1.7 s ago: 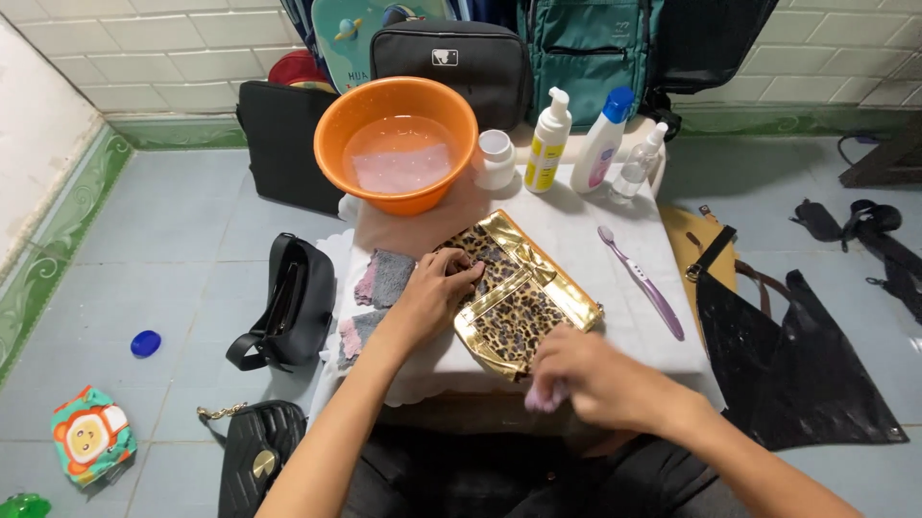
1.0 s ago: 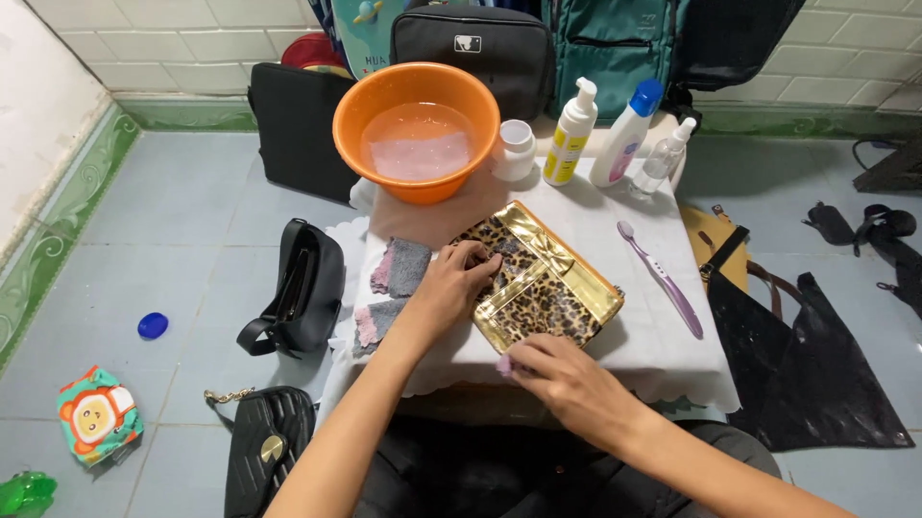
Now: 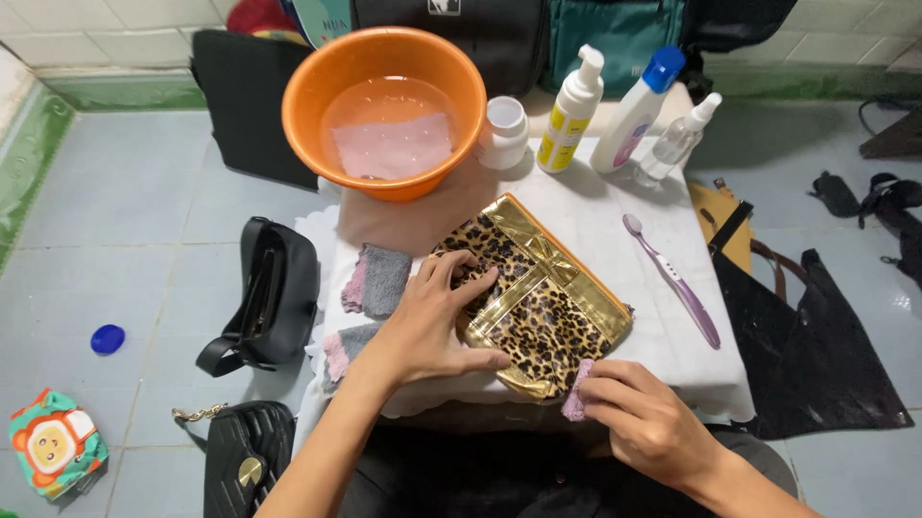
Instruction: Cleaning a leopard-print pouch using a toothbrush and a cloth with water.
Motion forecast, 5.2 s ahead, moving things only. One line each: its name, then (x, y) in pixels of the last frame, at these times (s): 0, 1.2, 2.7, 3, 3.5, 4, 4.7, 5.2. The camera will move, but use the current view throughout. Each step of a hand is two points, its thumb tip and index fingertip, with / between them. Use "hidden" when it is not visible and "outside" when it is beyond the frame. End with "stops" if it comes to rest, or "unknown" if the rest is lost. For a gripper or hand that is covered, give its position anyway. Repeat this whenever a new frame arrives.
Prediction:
small purple cloth: (578, 393) (551, 286) (594, 307) (582, 367) (469, 261) (573, 377) (567, 373) (541, 317)
left hand: (506, 364)/(493, 276) (511, 378)/(510, 277) (508, 377)/(509, 277) (509, 381)/(506, 276) (438, 285)/(441, 251) (442, 280)/(447, 254) (450, 281)/(455, 251) (449, 292)/(486, 247)
right hand: (604, 412)/(585, 409) (581, 320)/(539, 306) (659, 339)/(603, 315) (606, 382)/(570, 371) (488, 297)/(459, 269) (602, 379)/(560, 375) (580, 389)/(550, 377) (574, 315)/(529, 313)

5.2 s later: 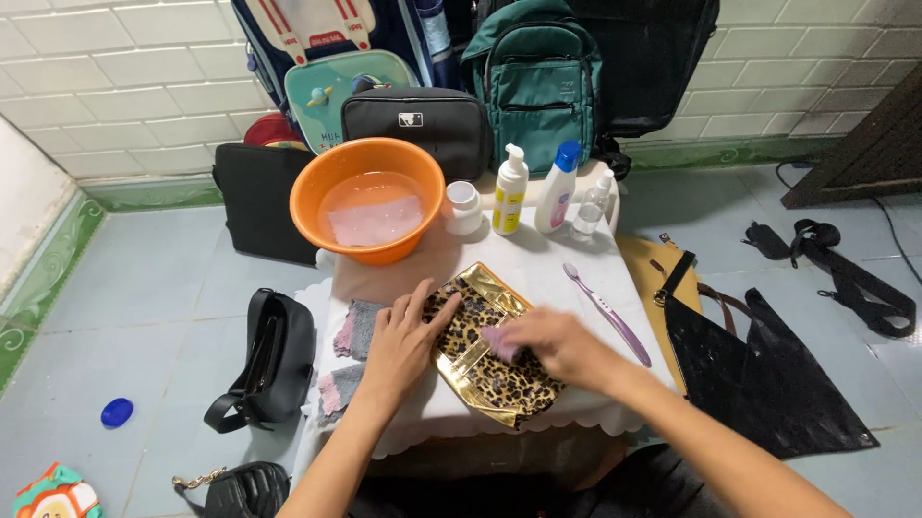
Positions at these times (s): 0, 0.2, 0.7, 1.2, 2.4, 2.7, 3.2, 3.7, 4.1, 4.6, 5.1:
small purple cloth: (500, 342) (529, 376) (533, 329) (564, 394) (468, 301) (412, 229) (379, 209) (374, 191) (377, 197) (356, 172) (364, 189)
left hand: (428, 332)/(456, 291) (433, 322)/(463, 301) (490, 327)/(524, 313) (498, 328)/(514, 298) (464, 364)/(423, 329) (407, 245)/(397, 213) (370, 206)/(364, 208) (359, 189)/(362, 195) (366, 199)/(373, 201) (330, 155)/(340, 150) (355, 176)/(351, 172)
right hand: (527, 340)/(488, 339) (542, 375)/(537, 390) (546, 331)/(532, 330) (585, 410)/(579, 420) (484, 329)/(477, 319) (414, 222)/(406, 227) (382, 201)/(390, 206) (378, 187)/(388, 192) (388, 197)/(378, 199) (371, 163)/(364, 147) (380, 167)/(364, 163)

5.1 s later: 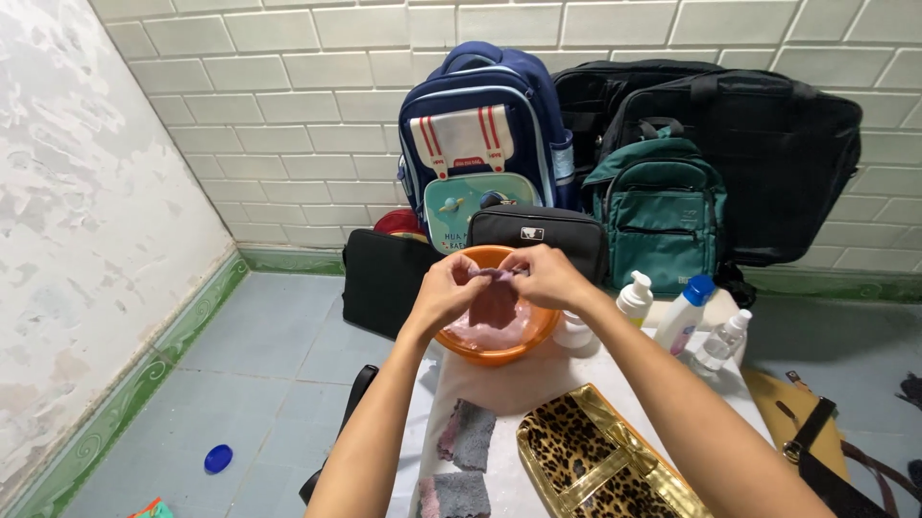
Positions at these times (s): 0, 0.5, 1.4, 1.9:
small purple cloth: (493, 296) (485, 304) (489, 292) (471, 286)
left hand: (485, 284)/(481, 278) (479, 288)/(472, 285) (474, 274)/(476, 264) (454, 288)/(460, 294)
right hand: (513, 280)/(498, 273) (496, 289)/(494, 284) (505, 305)/(497, 297) (508, 289)/(487, 281)

